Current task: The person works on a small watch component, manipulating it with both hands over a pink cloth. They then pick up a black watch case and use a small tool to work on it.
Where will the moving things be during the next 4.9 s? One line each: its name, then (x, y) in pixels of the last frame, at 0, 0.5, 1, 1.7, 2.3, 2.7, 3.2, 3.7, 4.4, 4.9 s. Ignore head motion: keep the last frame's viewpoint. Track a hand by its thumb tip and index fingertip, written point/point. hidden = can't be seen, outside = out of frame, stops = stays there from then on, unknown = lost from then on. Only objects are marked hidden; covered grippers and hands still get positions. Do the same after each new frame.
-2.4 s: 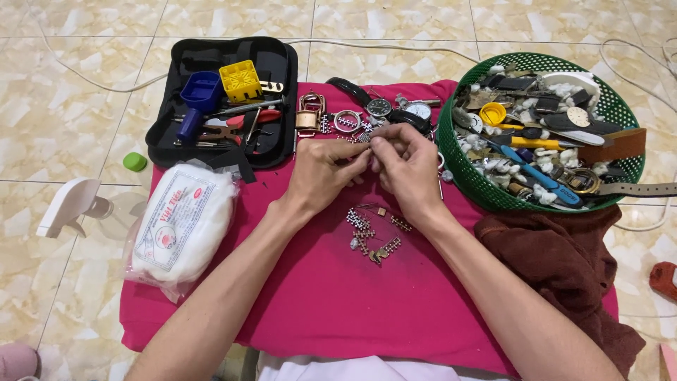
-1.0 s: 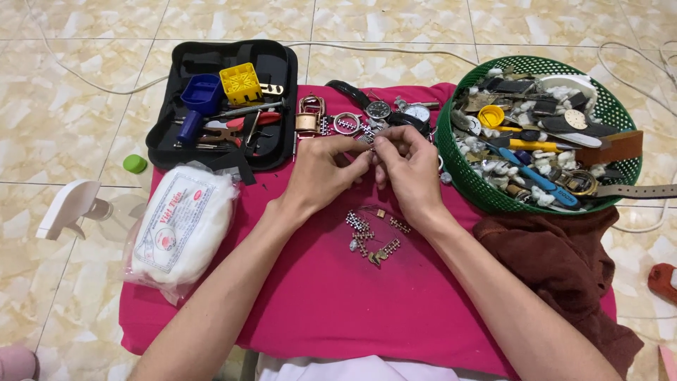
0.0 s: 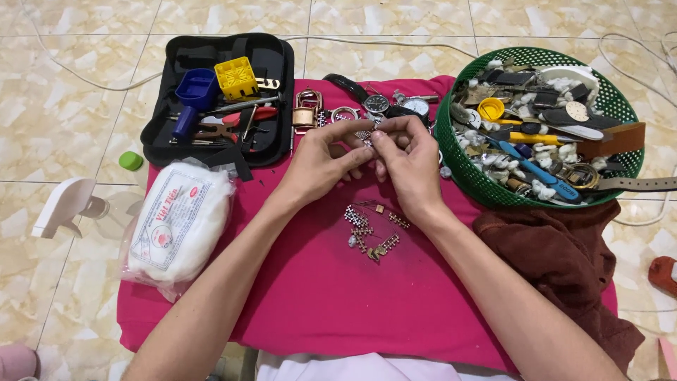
left hand: (370, 155)/(373, 128) (370, 146)/(372, 131) (362, 146)/(368, 133) (357, 146)/(363, 156) (352, 148)/(359, 161) stops
right hand: (379, 137)/(379, 127) (376, 139)/(375, 134) (378, 133)/(377, 130) (374, 135)/(367, 135) (374, 136)/(370, 143) (373, 138)/(372, 148) (371, 140)/(368, 152) (367, 143)/(365, 156) (374, 138)/(371, 152) (375, 138)/(372, 153)

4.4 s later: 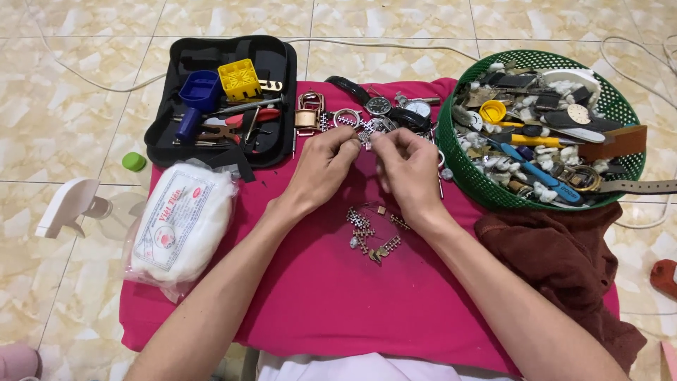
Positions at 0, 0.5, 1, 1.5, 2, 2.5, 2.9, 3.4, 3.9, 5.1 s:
left hand: (353, 144)/(355, 160) (353, 145)/(355, 160) (354, 145)/(354, 161) (354, 145)/(356, 159) (355, 145)/(356, 160) (353, 145)/(355, 159) (354, 141)/(357, 156) (351, 142)/(357, 159) (351, 146)/(353, 163) (355, 137)/(357, 121)
right hand: (375, 139)/(372, 153) (376, 139)/(373, 154) (375, 136)/(374, 157) (374, 136)/(372, 156) (376, 133)/(373, 154) (367, 138)/(366, 158) (387, 127)/(379, 147) (366, 139)/(364, 159) (388, 130)/(381, 138) (384, 140)/(371, 127)

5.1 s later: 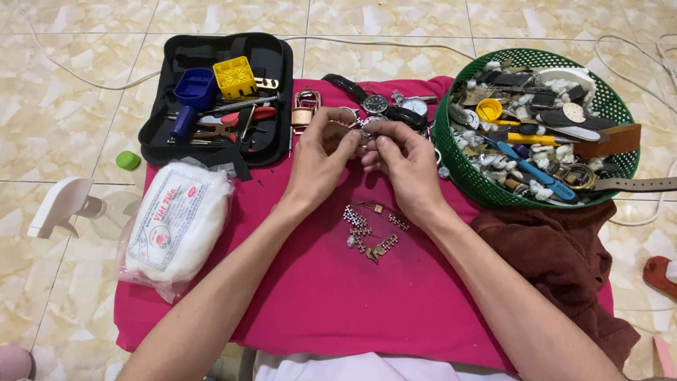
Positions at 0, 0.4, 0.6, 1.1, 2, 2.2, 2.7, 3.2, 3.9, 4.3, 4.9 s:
left hand: (353, 136)/(354, 120) (360, 139)/(364, 125) (359, 138)/(365, 123) (359, 139)/(364, 123) (362, 140)/(366, 125) (360, 138)/(364, 125) (360, 138)/(364, 124) (360, 136)/(363, 124) (361, 138)/(364, 124) stops
right hand: (382, 139)/(369, 126) (376, 140)/(374, 129) (373, 143)/(375, 133) (372, 145)/(375, 134) (379, 137)/(382, 129) (381, 137)/(383, 128) (378, 140)/(379, 131) (381, 137)/(383, 127) (377, 139)/(380, 129) (378, 138)/(379, 128) (381, 134)/(383, 124)

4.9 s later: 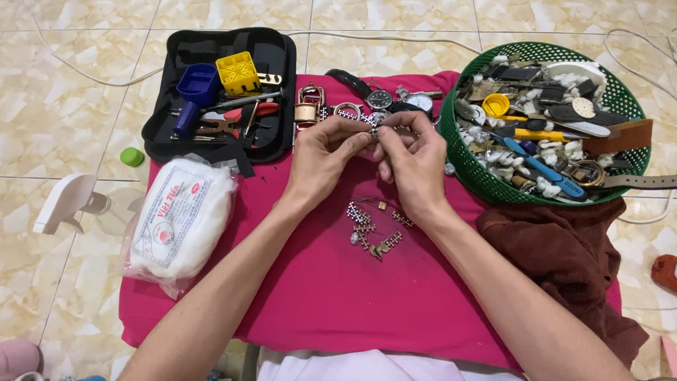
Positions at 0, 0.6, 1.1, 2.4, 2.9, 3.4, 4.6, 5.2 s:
short metal watch band piece: (374, 130) (371, 127) (374, 128) (373, 125) (373, 127) (365, 124) (346, 133) (345, 135)
left hand: (367, 138)/(370, 124) (366, 135)/(369, 123) (366, 136)/(369, 124) (357, 127)/(363, 118) (363, 133)/(370, 122) (353, 123)/(358, 113) (329, 130)/(338, 122) (330, 133)/(342, 126)
right hand: (385, 131)/(386, 121) (380, 132)/(381, 122) (386, 127)/(387, 118) (385, 132)/(386, 124) (382, 135)/(386, 127) (377, 135)/(380, 131) (372, 156)/(374, 149) (358, 161)/(355, 157)

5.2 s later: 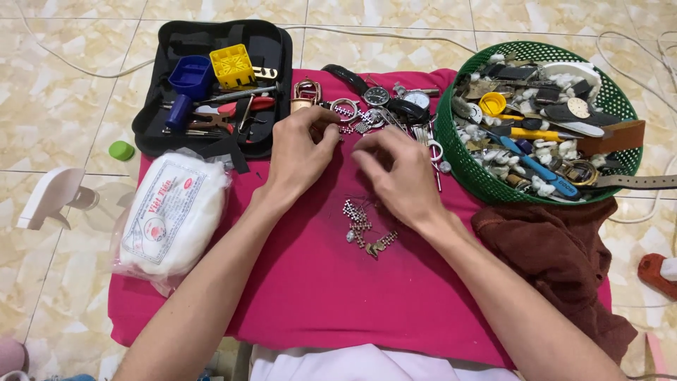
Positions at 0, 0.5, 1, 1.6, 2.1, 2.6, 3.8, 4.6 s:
short metal watch band piece: (344, 129) (351, 162) stops
black sandpaper sheet: (228, 153) (228, 153) hidden hidden (360, 135) (362, 121) (360, 120) (372, 142)
small white-handled scissors: (432, 147) (432, 147) (432, 147) (432, 147) (432, 147) hidden (385, 155) (392, 165)
left hand: (328, 128)/(341, 121) (326, 127)/(332, 120) (261, 131)/(271, 117) (342, 122)/(373, 111) (358, 106)/(353, 91) (352, 109)/(360, 98) (357, 126)/(359, 97) (370, 139)/(379, 118)
right hand: (357, 156)/(354, 152) (378, 148)/(382, 141) (365, 153)/(367, 148) (340, 172)/(336, 160) (376, 139)/(369, 133) (397, 155)/(394, 132) (402, 146)/(398, 128) (419, 151)/(404, 124)

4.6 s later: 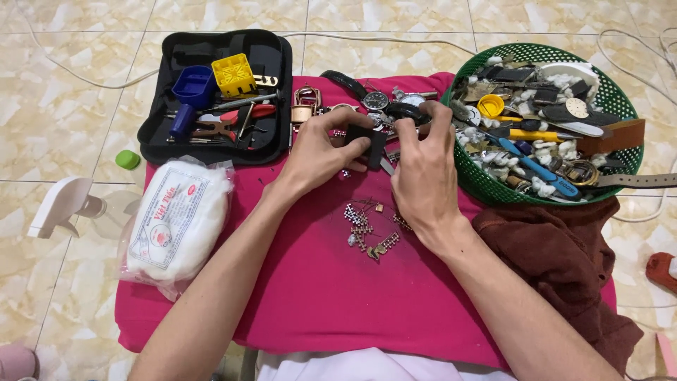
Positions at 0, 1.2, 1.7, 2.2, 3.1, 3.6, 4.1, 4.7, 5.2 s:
black sandpaper sheet: (367, 145) (365, 143) (363, 138) (348, 122) (354, 134) (352, 146) (347, 132) (331, 106) (334, 105)
small white-handled scissors: (387, 167) (383, 179) (394, 158) (367, 167) (396, 153) (372, 159) (359, 151) (364, 152) (357, 159)
left hand: (366, 142)/(375, 121) (367, 144)/(374, 124) (360, 137)/(364, 117) (342, 119)/(343, 100) (349, 134)/(360, 108) (356, 121)/(357, 119) (345, 114)/(348, 112) (337, 113)/(323, 88) (327, 111)/(321, 83)
right hand: (415, 152)/(399, 126) (386, 162)/(382, 148) (391, 154)/(386, 139) (365, 173)/(353, 153) (389, 140)/(379, 126) (381, 139)/(362, 134) (362, 163)/(363, 140) (361, 167)/(362, 131) (361, 177)/(357, 142)

